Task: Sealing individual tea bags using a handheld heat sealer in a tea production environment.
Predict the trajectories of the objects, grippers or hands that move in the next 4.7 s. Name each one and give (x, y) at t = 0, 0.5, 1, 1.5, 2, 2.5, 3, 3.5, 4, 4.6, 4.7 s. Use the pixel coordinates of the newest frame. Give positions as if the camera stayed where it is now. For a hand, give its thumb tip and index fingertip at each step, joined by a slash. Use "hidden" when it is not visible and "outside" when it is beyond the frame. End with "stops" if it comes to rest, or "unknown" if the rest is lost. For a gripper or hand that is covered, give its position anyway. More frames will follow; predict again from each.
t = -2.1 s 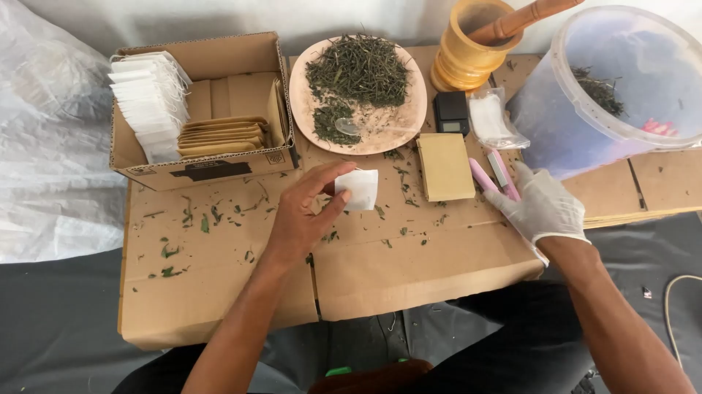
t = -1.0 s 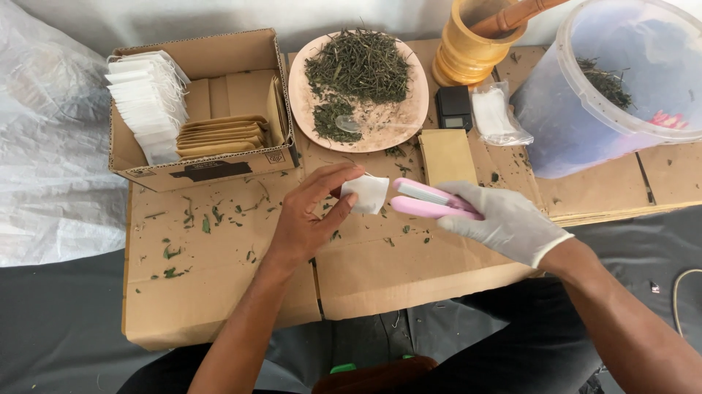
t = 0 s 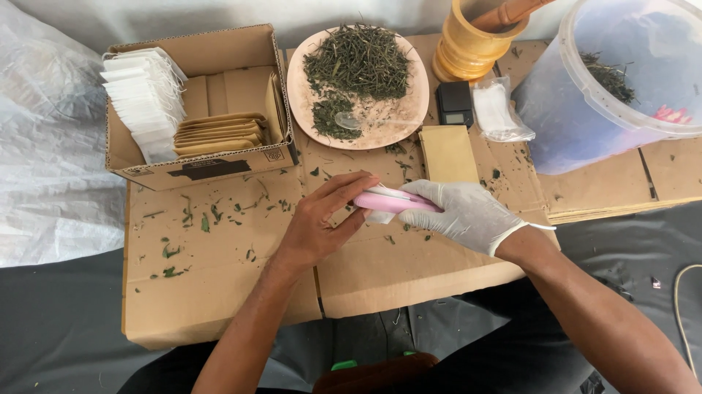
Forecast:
white tea bag: (378, 214) (379, 216) (379, 211) hidden hidden hidden hidden hidden (357, 191) stops
pink handheld heat sealer: (396, 201) (394, 201) (391, 197) (385, 189) (380, 193) (378, 195) (376, 194) (374, 193) (377, 181) (368, 177) (367, 177)
left hand: (368, 210)/(376, 179) (368, 210)/(376, 179) (368, 207)/(374, 175) (367, 194)/(372, 161) (366, 200)/(347, 136) (363, 205)/(361, 179) (361, 202)/(358, 178) (358, 203)/(357, 179) (362, 203)/(356, 175) (353, 193)/(355, 186) (353, 191)/(355, 186)
right hand: (395, 218)/(396, 194) (392, 217)/(394, 195) (389, 215)/(390, 191) (391, 203)/(385, 178) (387, 208)/(378, 180) (387, 208)/(378, 180) (388, 210)/(383, 184) (387, 208)/(382, 185) (384, 198)/(384, 177) (377, 188)/(371, 182) (376, 189)/(371, 184)

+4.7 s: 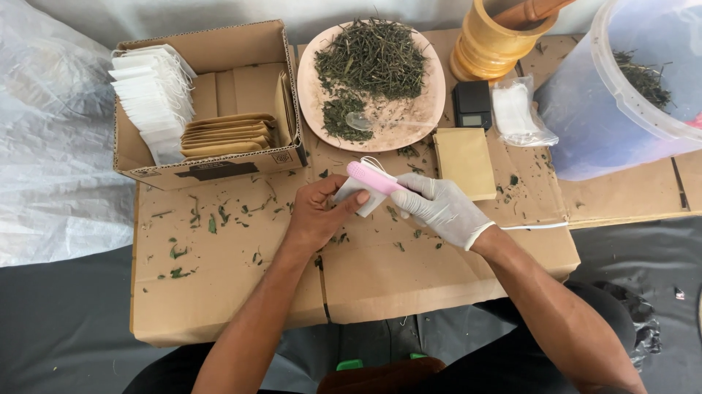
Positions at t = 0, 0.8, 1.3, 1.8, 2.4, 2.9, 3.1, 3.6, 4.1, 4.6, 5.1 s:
white tea bag: (364, 197) (365, 196) (365, 199) (361, 195) (352, 166) (354, 162) (354, 165) (352, 162) (354, 163) (353, 163) (354, 169)
pink handheld heat sealer: (378, 182) (383, 181) (380, 181) (378, 179) (371, 147) (372, 147) (371, 147) (371, 146) (371, 146) (370, 146) (372, 152)
left hand: (363, 195)/(366, 191) (361, 187)/(365, 192) (360, 191)/(361, 192) (360, 184)/(360, 181) (348, 148)/(352, 156) (352, 147)/(353, 157) (349, 145)/(353, 154) (351, 151)/(352, 156) (350, 147)/(354, 151) (355, 151)/(352, 156) (355, 154)/(355, 160)
right hand: (388, 195)/(382, 189) (385, 196)/(385, 181) (382, 196)/(383, 179) (378, 192)/(382, 176) (375, 164)/(383, 141) (375, 164)/(381, 140) (376, 165)/(382, 141) (377, 163)/(382, 141) (377, 164)/(384, 143) (376, 165)/(384, 143) (376, 171)/(385, 148)

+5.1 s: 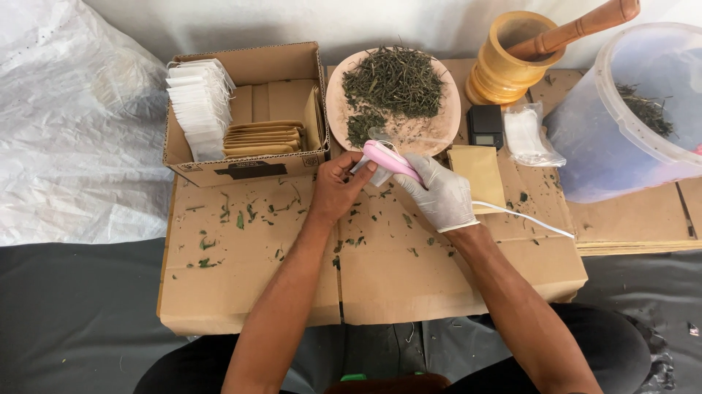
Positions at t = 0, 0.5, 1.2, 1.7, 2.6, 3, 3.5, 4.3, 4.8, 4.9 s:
white tea bag: (377, 174) (371, 171) (376, 166) (376, 165) (375, 163) (376, 163) (394, 188) (388, 188) (393, 187) (404, 174)
pink handheld heat sealer: (393, 162) (398, 170) (542, 184) (530, 197) (536, 209) stops
brown kraft paper pouch: (478, 177) (478, 177) (478, 177) (478, 177) (478, 177) (484, 171) (453, 148) (378, 198) (377, 197) (376, 189)
left hand: (379, 160)/(378, 167) (372, 160)/(378, 161) (371, 162)/(372, 160) (374, 163)/(374, 165) (371, 162)/(372, 162) (369, 162)/(370, 161) (388, 188)/(392, 182) (388, 186)/(388, 182) (387, 183)/(389, 177) (380, 179)/(383, 173)
right hand: (396, 179)/(405, 159) (404, 188)/(412, 154) (522, 203)/(551, 184) (517, 217)/(544, 197) (477, 216)/(480, 194) (505, 198)/(494, 188) (484, 134)/(482, 124) (391, 176)/(393, 140) (408, 175)/(396, 176) (429, 162)/(413, 163)

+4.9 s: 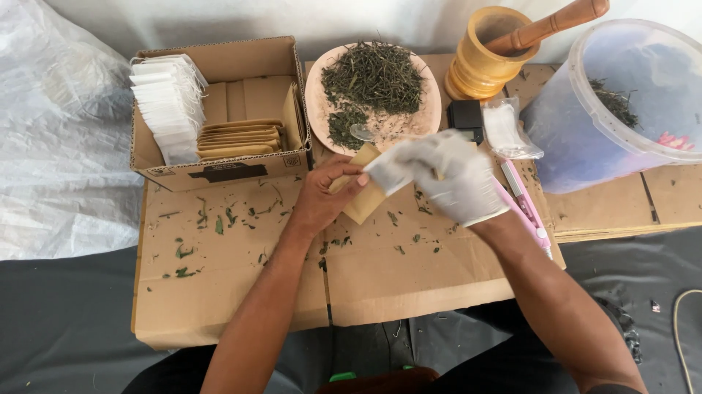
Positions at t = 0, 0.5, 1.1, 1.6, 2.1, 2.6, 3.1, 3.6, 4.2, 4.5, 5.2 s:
white tea bag: (389, 172) (398, 196) (396, 210) (397, 217) (400, 216) (398, 229) (392, 232) (400, 225) hidden hidden (436, 159)
brown kraft paper pouch: (361, 188) (372, 183) (371, 179) (368, 193) (378, 198) (380, 210) (380, 207) (379, 203) (384, 201) (383, 201) (374, 183)
left hand: (365, 177)/(368, 171) (365, 177)/(372, 167) (381, 181)/(364, 178) (373, 171)/(367, 188) (374, 177)/(365, 193) (384, 186)/(371, 198) (393, 197)/(379, 204) (404, 223)/(404, 168) (405, 233)/(404, 167) (404, 228)/(402, 165) (395, 210)/(373, 147)
right hand: (414, 159)/(398, 161) (393, 187)/(393, 167) (384, 186)/(389, 180) (374, 201)/(385, 203) (384, 194)/(389, 201) (384, 208)/(394, 200) (392, 217)/(396, 211) (380, 212)/(386, 213) (407, 206)/(403, 210) (398, 205)/(394, 202) (438, 141)/(439, 125)

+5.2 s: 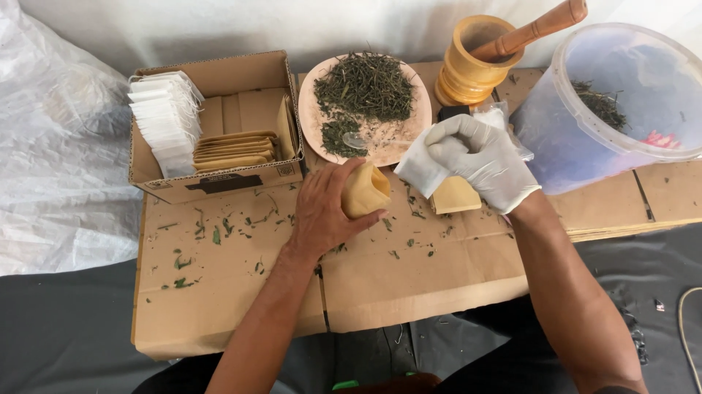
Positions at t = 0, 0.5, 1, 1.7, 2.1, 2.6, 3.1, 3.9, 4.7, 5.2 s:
white tea bag: (423, 165) (396, 171) (379, 169) hidden hidden hidden hidden hidden hidden hidden
brown kraft paper pouch: (365, 190) (368, 193) (363, 188) (360, 185) (356, 182) (356, 185) (353, 187) (377, 166) (377, 182) (360, 167)
left hand: (387, 216)/(363, 157) (392, 222)/(363, 158) (390, 216)/(351, 151) (387, 205)/(345, 153) (380, 199)/(341, 155) (374, 201)/(347, 156) (378, 197)/(347, 167) (339, 180)/(340, 150) (350, 184)/(361, 189) (348, 173)/(352, 161)
right hand: (425, 148)/(425, 133) (403, 162)/(400, 150) (384, 166)/(375, 157) (376, 169)/(375, 126) (368, 173)/(371, 161) (372, 185)/(373, 178) (359, 192)/(357, 183) (383, 180)/(383, 167) (388, 182)/(390, 177) (391, 174)/(393, 148)

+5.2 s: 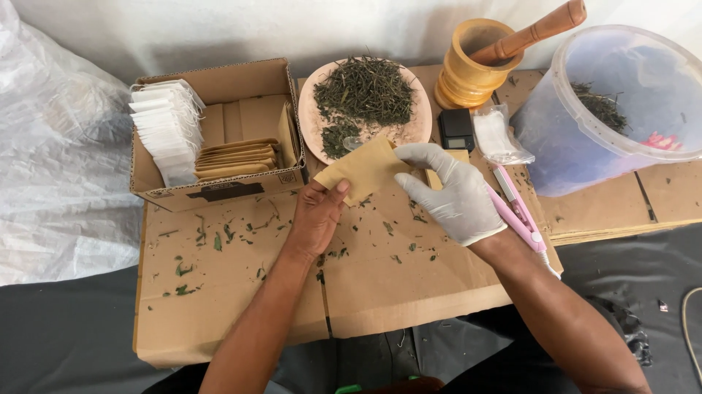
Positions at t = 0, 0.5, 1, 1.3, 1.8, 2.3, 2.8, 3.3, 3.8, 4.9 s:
pink handheld heat sealer: (516, 209) (516, 209) (516, 209) (516, 209) (516, 209) (507, 199) (535, 197) (454, 193) (407, 185) (402, 196)
brown kraft paper pouch: (362, 171) (372, 182) (375, 221) (372, 222) (380, 204) (369, 191) (366, 187) (378, 200) (384, 213) (384, 222)
left hand: (349, 177)/(353, 165) (362, 198)/(363, 178) (363, 190)/(366, 188) (363, 188)/(367, 185) (382, 205)/(382, 193) (366, 195)/(368, 173) (361, 191)/(363, 169) (381, 200)/(384, 185) (386, 211)/(390, 196) (381, 209)/(382, 181)
right hand: (392, 178)/(394, 151) (388, 164)/(392, 160) (388, 194)/(390, 197) (388, 192)/(390, 196) (402, 179)/(399, 177) (494, 214)/(518, 192) (528, 214)/(546, 194) (439, 222)/(447, 178) (402, 212)/(411, 180) (404, 218)/(404, 194)

